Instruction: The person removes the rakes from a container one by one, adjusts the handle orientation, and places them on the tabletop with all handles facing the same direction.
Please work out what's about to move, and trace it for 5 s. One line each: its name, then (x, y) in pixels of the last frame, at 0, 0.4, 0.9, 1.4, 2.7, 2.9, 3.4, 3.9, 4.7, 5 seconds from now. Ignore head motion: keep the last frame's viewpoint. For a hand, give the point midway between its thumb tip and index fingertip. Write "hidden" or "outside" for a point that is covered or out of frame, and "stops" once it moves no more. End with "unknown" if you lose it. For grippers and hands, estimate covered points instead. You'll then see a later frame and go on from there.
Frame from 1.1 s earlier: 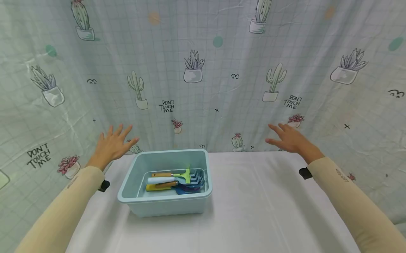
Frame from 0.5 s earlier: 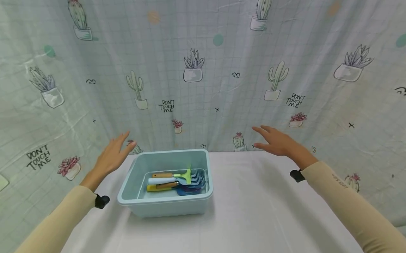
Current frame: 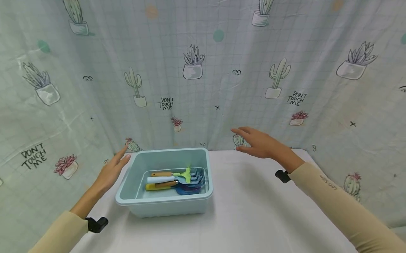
green rake with wooden handle: (173, 174) (173, 174) (173, 174) (173, 174) (173, 174) (173, 174) (172, 174) (173, 173) (172, 165) (175, 159)
left hand: (125, 151) (125, 160) (129, 163) unknown
right hand: (233, 140) (214, 143) (189, 148) (169, 155) (161, 174) (161, 174) (165, 173) (166, 173) (166, 164) (169, 160)

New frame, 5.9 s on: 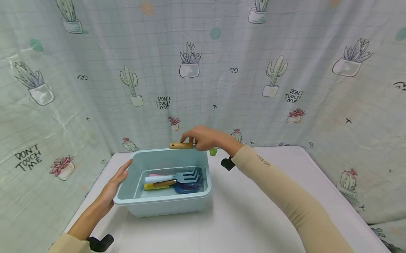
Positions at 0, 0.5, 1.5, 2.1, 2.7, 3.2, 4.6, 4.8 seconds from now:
green rake with wooden handle: (194, 146) (209, 143) (236, 151) (240, 163) (240, 169) stops
right hand: (187, 146) (202, 142) (230, 151) (236, 162) (235, 167) (235, 169) (216, 149) (208, 146)

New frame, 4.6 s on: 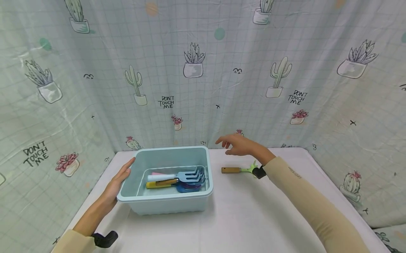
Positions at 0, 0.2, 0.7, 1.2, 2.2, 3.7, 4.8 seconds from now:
light blue plastic rake: (176, 176) (176, 176) (176, 176) (176, 176) (175, 176) (174, 164) (199, 152)
right hand: (219, 149) (211, 146) (179, 152) (163, 169) (168, 179) (165, 163) (191, 151)

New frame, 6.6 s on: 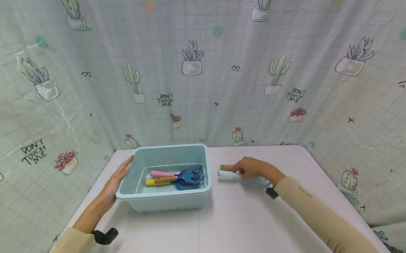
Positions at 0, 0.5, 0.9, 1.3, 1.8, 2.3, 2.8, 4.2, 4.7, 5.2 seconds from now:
right hand: (237, 176) (237, 180) (238, 180) (234, 176) (213, 156) (180, 155) (164, 166) (171, 179) (171, 178) (168, 175)

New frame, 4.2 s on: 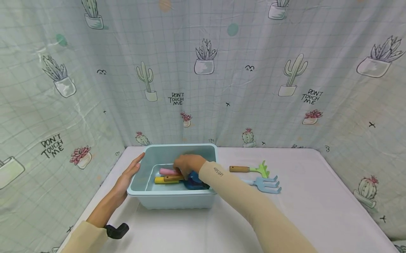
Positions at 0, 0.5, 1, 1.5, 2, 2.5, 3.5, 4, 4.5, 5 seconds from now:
dark blue rake with wooden handle: (187, 177) (188, 177) (184, 172) (180, 166) (184, 158) (206, 151) (255, 163) (262, 188) (260, 199) (260, 200)
right hand: (180, 178) (180, 177) (178, 174) (174, 169) (178, 160) (200, 153) (246, 165) (254, 188) (252, 198) (252, 200)

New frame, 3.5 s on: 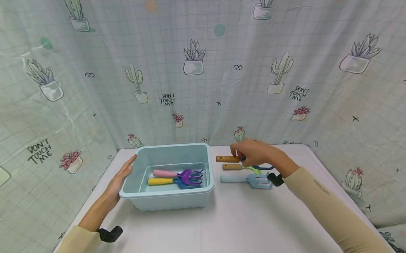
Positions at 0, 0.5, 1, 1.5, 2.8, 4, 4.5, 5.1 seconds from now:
dark blue rake with wooden handle: (245, 160) (253, 184) (251, 195) stops
right hand: (237, 162) (245, 185) (244, 195) (244, 197) (170, 158) (162, 170) stops

